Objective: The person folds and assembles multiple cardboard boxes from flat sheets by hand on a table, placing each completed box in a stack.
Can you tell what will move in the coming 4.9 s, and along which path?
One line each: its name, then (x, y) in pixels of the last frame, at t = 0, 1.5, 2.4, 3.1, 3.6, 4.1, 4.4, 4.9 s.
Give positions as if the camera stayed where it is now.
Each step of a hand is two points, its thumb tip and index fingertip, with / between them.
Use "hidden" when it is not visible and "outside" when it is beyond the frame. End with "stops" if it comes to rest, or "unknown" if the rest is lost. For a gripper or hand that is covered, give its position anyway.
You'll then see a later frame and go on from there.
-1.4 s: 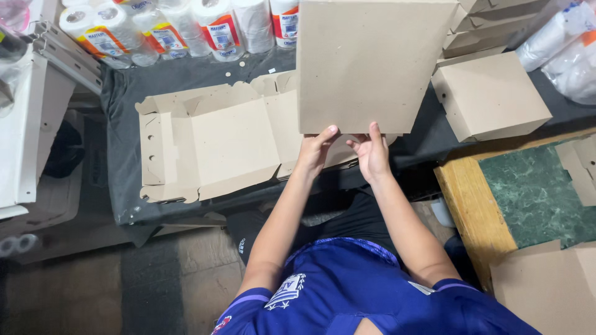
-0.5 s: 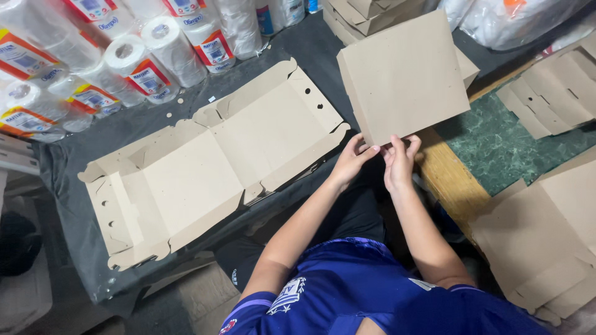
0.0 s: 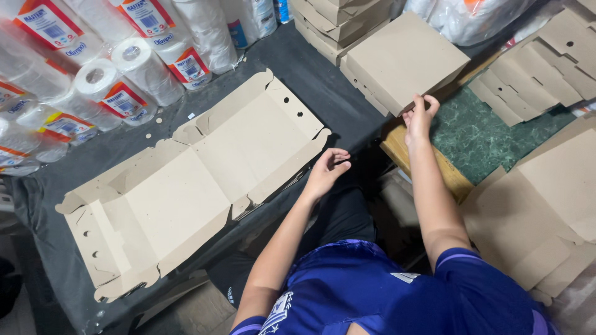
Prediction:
assembled brown cardboard box: (405, 63) (394, 58) stops
foldable brown cardboard box blank: (198, 181) (199, 177) (196, 181) (194, 184) (188, 192) (177, 207) stops
left hand: (351, 165)/(348, 152) (296, 175)/(291, 159) (287, 165)/(288, 161) (269, 169)/(274, 166) (224, 201)/(227, 198) (171, 250)/(175, 244) (169, 251)/(172, 244) (182, 241)/(183, 235)
right hand: (415, 92)/(426, 95) (315, 135)/(315, 121) (302, 130)/(301, 129) (298, 120)/(298, 125) (271, 112)/(268, 103) (238, 130)/(234, 121) (233, 131)/(232, 123) (232, 126)/(235, 142)

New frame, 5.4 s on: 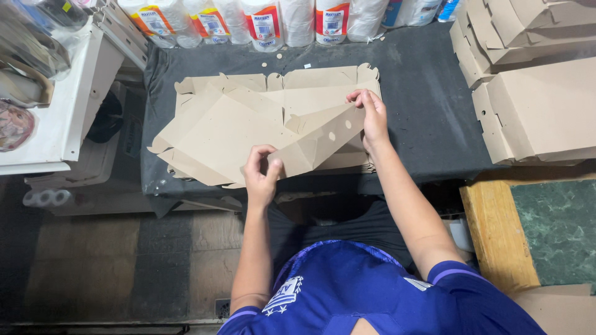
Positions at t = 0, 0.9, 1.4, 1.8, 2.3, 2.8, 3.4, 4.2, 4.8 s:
foldable brown cardboard box blank: (264, 138) (282, 127) (305, 115) (309, 118) (316, 124) (317, 125) (317, 124) (310, 106) (337, 71)
left hand: (269, 160)/(273, 158) (355, 157)/(365, 116) (341, 143)/(339, 128) (324, 136)/(304, 110) (336, 152)/(327, 124) (335, 154)/(328, 128) (333, 162)/(328, 138) (318, 134)/(302, 113) (267, 120)/(246, 100)
right hand: (363, 91)/(357, 107) (374, 169)/(390, 116) (405, 138)/(429, 100) (421, 136)/(443, 98) (426, 128)/(444, 86) (424, 127)/(437, 81) (417, 119)/(425, 75) (426, 110)/(443, 94) (379, 139)/(382, 115)

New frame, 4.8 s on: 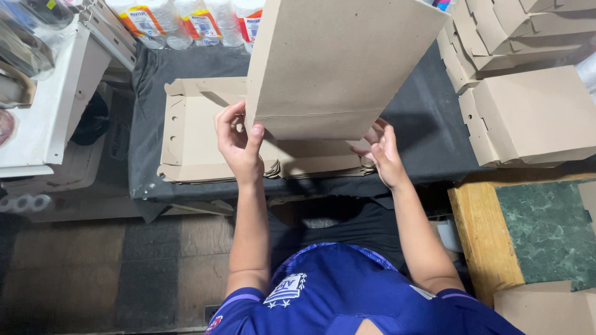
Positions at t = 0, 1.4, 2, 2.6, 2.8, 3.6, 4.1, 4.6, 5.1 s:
foldable brown cardboard box blank: (331, 74) (334, 106) (334, 112) (326, 111) (325, 111) (323, 110) (324, 110) (317, 118) (318, 124)
left hand: (262, 122)/(241, 102) (294, 132)/(286, 121) (333, 146)/(337, 121) (324, 146)/(323, 114) (325, 147)/(322, 112) (328, 160)/(329, 114) (318, 155)/(321, 120) (290, 165)/(300, 140) (283, 160)/(293, 139)
right hand: (371, 141)/(374, 118) (339, 141)/(357, 107) (337, 149)/(354, 124) (329, 143)/(341, 122) (331, 146)/(339, 127) (330, 156)/(334, 134) (335, 150)/(337, 127) (394, 75)/(402, 57) (382, 83)/(380, 59)

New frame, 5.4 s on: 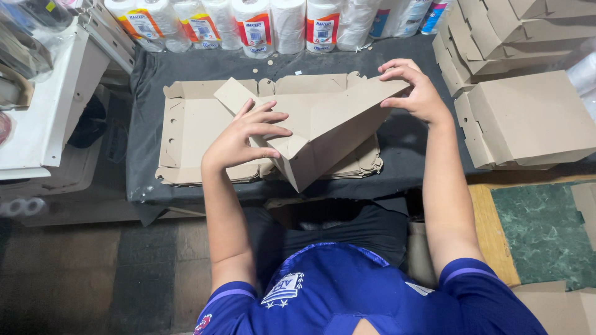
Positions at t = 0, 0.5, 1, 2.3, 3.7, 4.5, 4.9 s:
foldable brown cardboard box blank: (317, 126) (318, 125) (318, 123) (314, 80) (335, 124) (340, 126) (334, 142)
left hand: (280, 158)/(288, 136) (280, 160)/(287, 135) (306, 153)/(294, 131) (236, 108)/(230, 103) (284, 118)/(283, 117) (322, 155)/(323, 118) (303, 160)/(310, 124)
right hand: (379, 103)/(380, 82) (380, 115)/(382, 83) (378, 111)/(384, 72) (385, 117)/(397, 86) (342, 148)/(338, 136) (361, 130)/(362, 118) (360, 131)/(386, 89)

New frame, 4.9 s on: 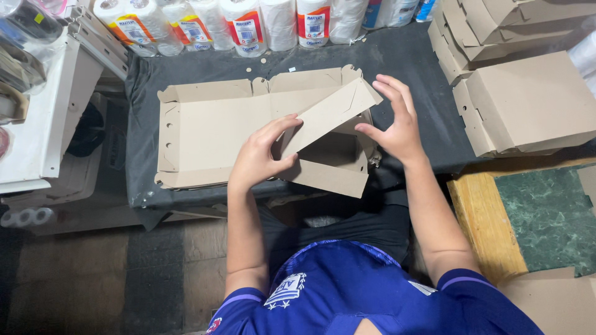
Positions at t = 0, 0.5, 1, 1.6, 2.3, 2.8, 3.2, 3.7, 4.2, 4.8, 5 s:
foldable brown cardboard box blank: (326, 138) (327, 137) (326, 138) (329, 138) (330, 138) (330, 135) (329, 132) (323, 132) (320, 130) (303, 124) (293, 120)
left hand: (296, 158)/(301, 121) (293, 161)/(302, 127) (296, 163)/(307, 131) (300, 158)/(308, 130) (303, 154)/(314, 129) (306, 150)/(318, 125) (306, 147)/(317, 122) (334, 138)/(325, 125) (336, 154)/(324, 120) (314, 148)/(311, 108) (303, 137)/(294, 103)
right hand: (352, 125)/(375, 81) (366, 123)/(375, 91) (374, 129)/(370, 109) (373, 125)/(372, 113) (366, 124)/(369, 102) (366, 119)/(369, 96) (367, 118)/(366, 98) (361, 121)/(368, 99) (366, 127)/(369, 98) (363, 133)/(364, 97) (357, 146)/(365, 94)

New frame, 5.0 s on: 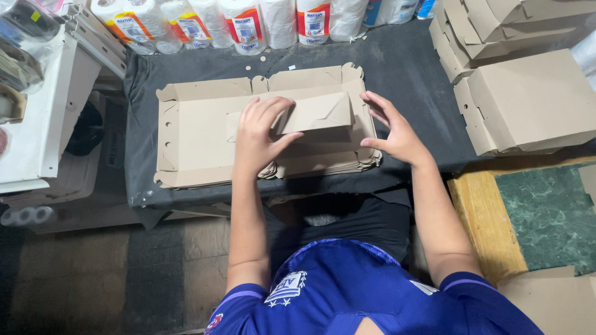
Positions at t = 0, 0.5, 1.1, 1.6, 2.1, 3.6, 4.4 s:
foldable brown cardboard box blank: (293, 119) (315, 110) (327, 114) (340, 121) (348, 135) (569, 102) (573, 88)
left hand: (303, 137)/(294, 102) (258, 125)/(245, 102) (264, 115)/(266, 100) (273, 123)/(275, 115) (312, 150)/(311, 147) (431, 167)/(437, 150) (417, 162)/(422, 153)
right hand: (358, 146)/(366, 93) (356, 148)/(376, 85) (367, 130)/(387, 87) (368, 150)/(367, 127) (349, 181)/(333, 176) (558, 153)/(566, 160) (541, 151)/(535, 153)

